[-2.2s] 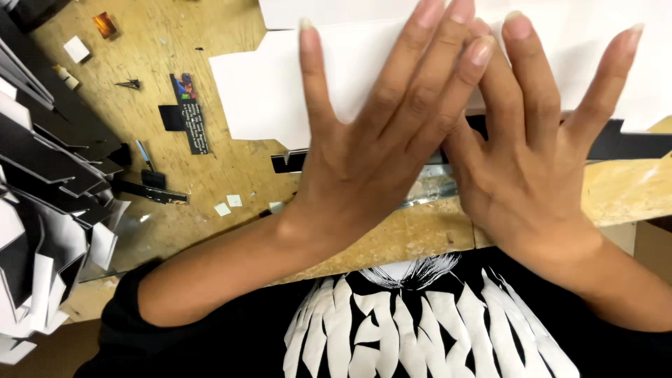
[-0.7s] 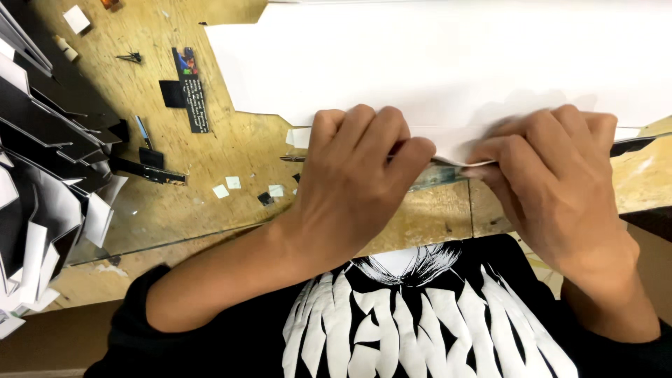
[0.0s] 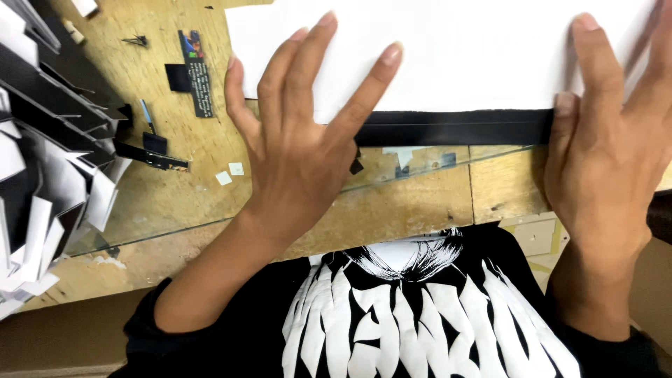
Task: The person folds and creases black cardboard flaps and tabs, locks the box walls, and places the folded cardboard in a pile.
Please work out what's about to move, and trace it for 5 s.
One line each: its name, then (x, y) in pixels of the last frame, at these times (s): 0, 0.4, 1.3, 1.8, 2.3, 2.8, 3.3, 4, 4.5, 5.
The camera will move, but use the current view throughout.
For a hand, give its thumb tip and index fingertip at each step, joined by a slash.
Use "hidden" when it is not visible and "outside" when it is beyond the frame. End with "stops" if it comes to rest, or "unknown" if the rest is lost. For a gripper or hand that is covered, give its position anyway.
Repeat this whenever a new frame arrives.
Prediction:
white and black cardboard box blank: (457, 40) (395, 37) (431, 45) (429, 37) (421, 30) (436, 31) (425, 41) (440, 28) (500, 61) (485, 47)
left hand: (310, 91)/(379, 52) (422, 122)/(433, 104) (402, 101)/(400, 134) (357, 81)/(366, 99) (354, 128)/(383, 111) (366, 116)/(386, 100) (342, 160)/(316, 104) (323, 150)/(317, 122) (409, 274)/(435, 172) (421, 174)/(413, 176)
right hand: (589, 74)/(597, 17) (479, 162)/(493, 86) (476, 122)/(466, 122) (490, 111)/(511, 111) (478, 117)/(478, 114) (484, 116)/(495, 99) (460, 116)/(459, 100) (405, 126)/(387, 100) (609, 69)/(598, 89) (441, 220)/(439, 178)

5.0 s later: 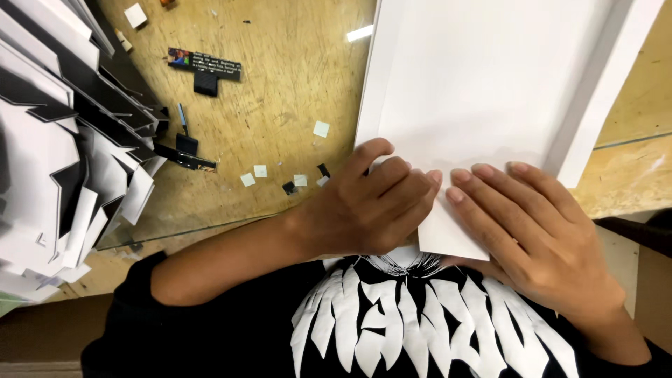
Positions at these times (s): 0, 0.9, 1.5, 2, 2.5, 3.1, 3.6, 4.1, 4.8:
white and black cardboard box blank: (499, 68) (457, 5) (478, 24) (492, 38) (470, 15) (452, 59) (457, 31) (480, 23) (556, 25)
left hand: (435, 185)/(426, 187) (438, 100)/(452, 95) (410, 183)/(403, 188) (426, 147)/(430, 159) (426, 120)/(442, 114) (415, 151)/(411, 172) (395, 116)/(397, 145) (419, 169)/(412, 182) (505, 284)/(483, 164)
right hand: (453, 231)/(451, 190) (473, 146)/(536, 102) (458, 195)/(443, 183) (475, 179)/(480, 177) (472, 145)/(469, 122) (460, 174)/(459, 183) (456, 157)/(454, 139) (455, 184)/(453, 186) (505, 191)/(519, 149)

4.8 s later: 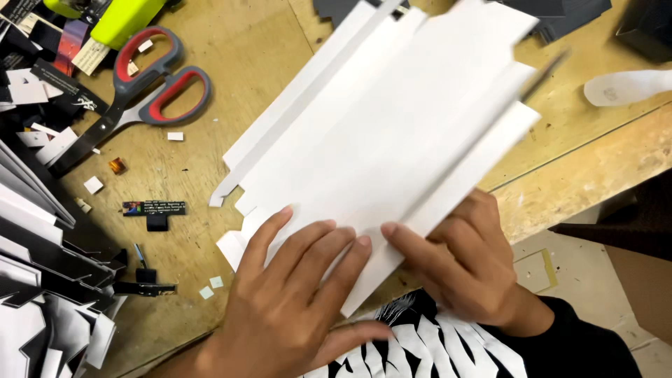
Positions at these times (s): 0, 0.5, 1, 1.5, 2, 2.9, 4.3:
white and black cardboard box blank: (383, 147) (438, 205) (418, 203) (298, 130) (305, 141) (324, 166) (317, 161)
left hand: (403, 335)/(366, 245) (299, 349)/(306, 320) (281, 281)/(271, 244) (330, 286)/(328, 240) (293, 249)/(297, 226) (302, 299)/(313, 289) (287, 262)/(304, 276)
right hand: (398, 256)/(395, 224) (545, 288)/(543, 260) (582, 272)/(557, 244) (351, 240)/(362, 248) (321, 240)/(322, 214) (349, 264)/(341, 266) (344, 244)/(338, 258)

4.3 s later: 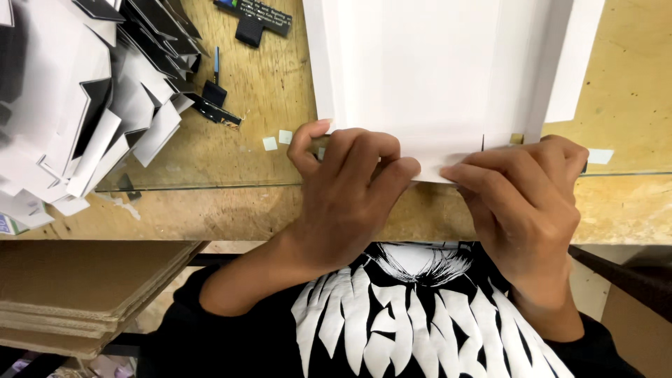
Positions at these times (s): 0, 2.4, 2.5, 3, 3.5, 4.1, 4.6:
white and black cardboard box blank: (436, 58) outside stops
left hand: (386, 149)/(404, 173) (330, 90)/(268, 138) (411, 161)/(430, 131) (409, 122)/(435, 107) (423, 113)/(430, 107) (414, 118)/(426, 115) (410, 121)/(425, 117)
right hand: (464, 159)/(448, 171) (576, 124)/(640, 22) (549, 142)/(571, 60) unknown

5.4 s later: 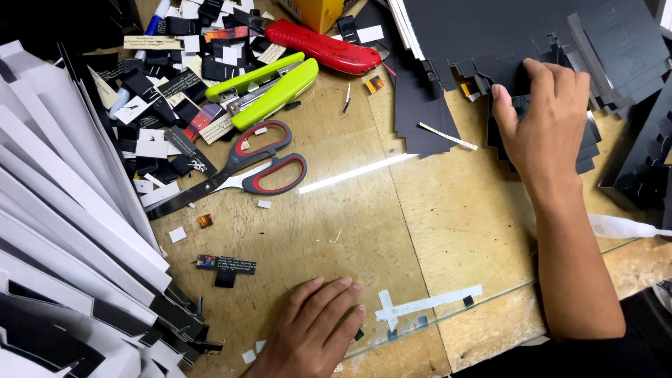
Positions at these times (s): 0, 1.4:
right hand: (501, 85)/(530, 63) (518, 81)/(530, 70)

